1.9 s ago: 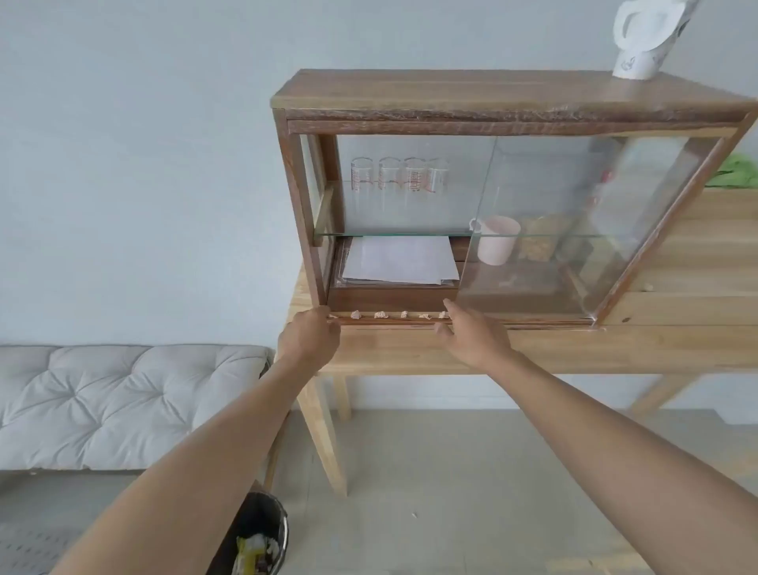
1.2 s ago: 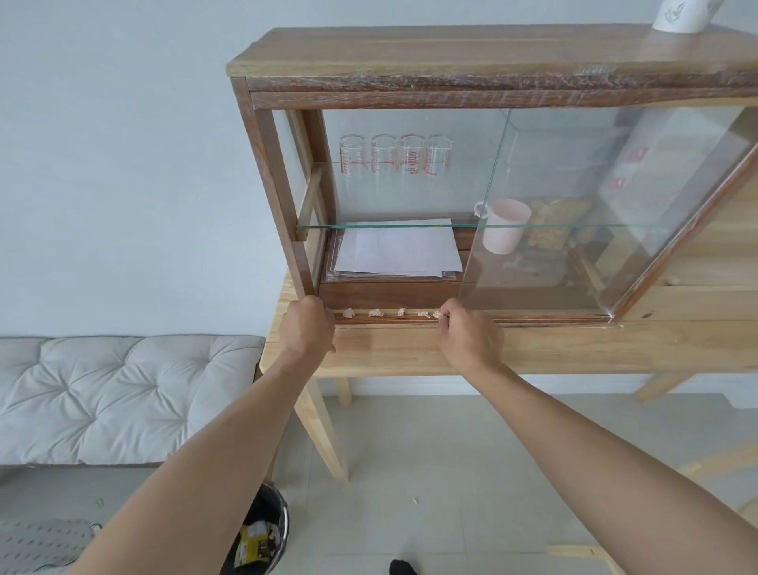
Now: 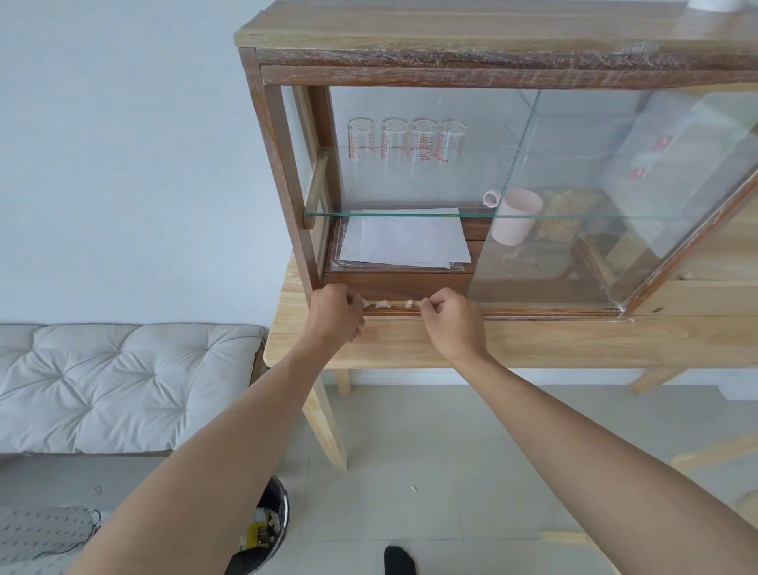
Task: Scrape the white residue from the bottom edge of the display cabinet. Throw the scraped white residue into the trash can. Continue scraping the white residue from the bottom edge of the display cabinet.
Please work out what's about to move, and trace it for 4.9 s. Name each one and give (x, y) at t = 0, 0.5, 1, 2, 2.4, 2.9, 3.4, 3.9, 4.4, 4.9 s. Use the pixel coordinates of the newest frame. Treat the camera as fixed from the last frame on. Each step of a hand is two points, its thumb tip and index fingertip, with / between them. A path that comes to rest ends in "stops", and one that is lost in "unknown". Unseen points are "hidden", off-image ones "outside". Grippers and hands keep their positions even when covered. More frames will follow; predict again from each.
white residue scrap: (359, 303) hidden hidden hidden (216, 529) hidden hidden hidden hidden hidden
white residue scrap: (420, 305) (410, 324) (398, 325) (225, 477) (231, 516) hidden hidden hidden hidden hidden
left hand: (347, 297)/(352, 313) (359, 299)/(351, 312) (346, 304)/(349, 322) (185, 521)/(191, 529) (209, 546)/(201, 541) (188, 539)/(167, 533) (133, 466)/(109, 438) (282, 354)/(261, 323) (383, 308)/(375, 288) (375, 306)/(374, 303)
right hand: (428, 301)/(427, 312) (410, 319)/(411, 330) (398, 323)/(400, 331) (222, 476)/(231, 477) (240, 519)/(236, 502) (216, 513)/(219, 491) (189, 438)/(201, 409) (352, 343)/(359, 325) (408, 307)/(413, 296) (406, 311)/(402, 314)

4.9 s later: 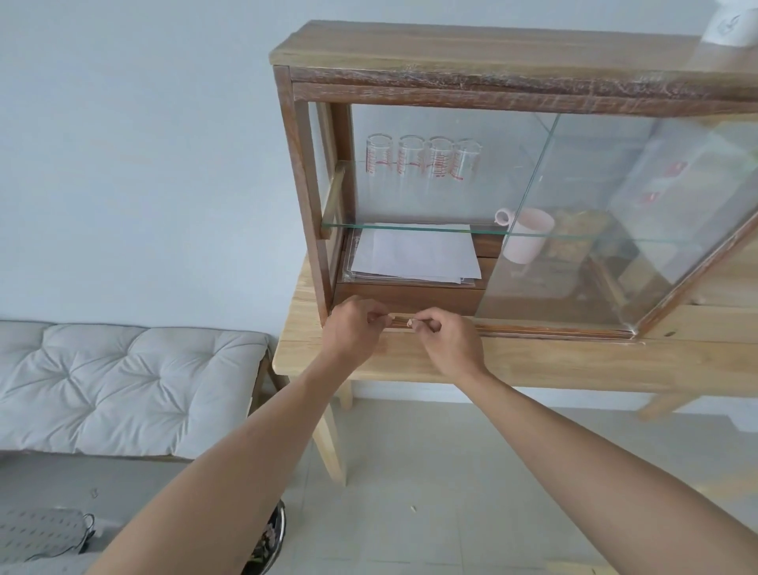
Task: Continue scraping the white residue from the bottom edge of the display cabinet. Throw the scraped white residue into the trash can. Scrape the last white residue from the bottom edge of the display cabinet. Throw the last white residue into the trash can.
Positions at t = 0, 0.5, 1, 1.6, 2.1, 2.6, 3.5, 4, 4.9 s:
white residue scrap: (390, 318) (275, 375) (236, 464) (203, 538) hidden hidden hidden hidden hidden
white residue scrap: (411, 322) (327, 374) (241, 451) (223, 530) hidden hidden hidden hidden hidden
tiny white residue crumb: hidden hidden (393, 339) (393, 339) (393, 339) (393, 339) (396, 332) (241, 456) hidden
left hand: (386, 317)/(385, 315) (268, 377)/(268, 378) (168, 485)/(171, 486) (191, 551)/(185, 546) (141, 523)/(129, 510) (140, 411)/(131, 390) (212, 423)/(205, 410) (141, 528)/(139, 517) outside
right hand: (416, 324)/(412, 327) (328, 376)/(327, 378) (238, 452)/(237, 454) (234, 520)/(230, 511) (202, 480)/(203, 467) (237, 387)/(239, 378) (400, 337)/(395, 347) (249, 450)/(249, 459) (214, 499)/(216, 484)

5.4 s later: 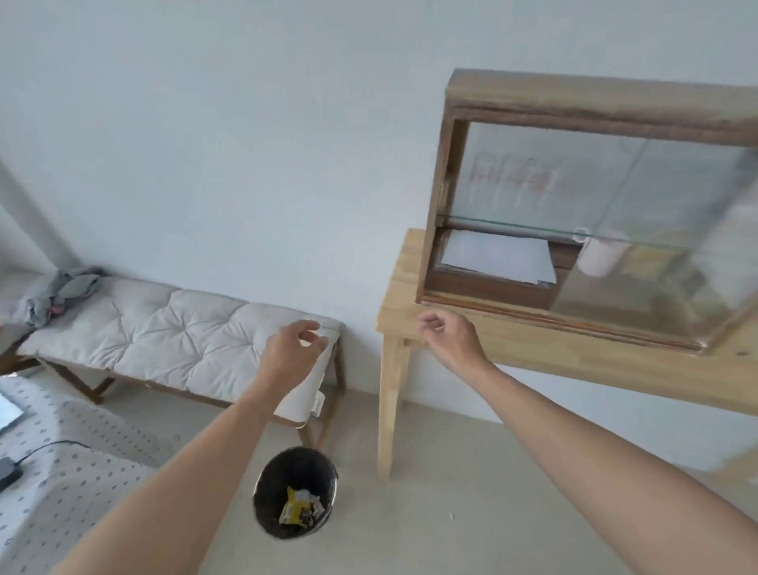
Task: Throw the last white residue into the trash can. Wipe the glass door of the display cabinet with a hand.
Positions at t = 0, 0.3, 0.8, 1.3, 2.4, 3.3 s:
sliding glass cabinet door: (675, 243) (675, 243) (701, 241) (628, 237) (588, 232) (521, 221)
left hand: (323, 337)/(318, 328) (401, 277)/(393, 265) (462, 253)/(429, 218) (461, 254)/(432, 219) (455, 258)/(427, 222) (454, 261)/(431, 223)
right hand: (420, 327)/(416, 326) (556, 279)/(550, 297) (619, 278)/(651, 212) (572, 271)/(588, 205) (595, 274)/(611, 208) (527, 264)/(535, 196)

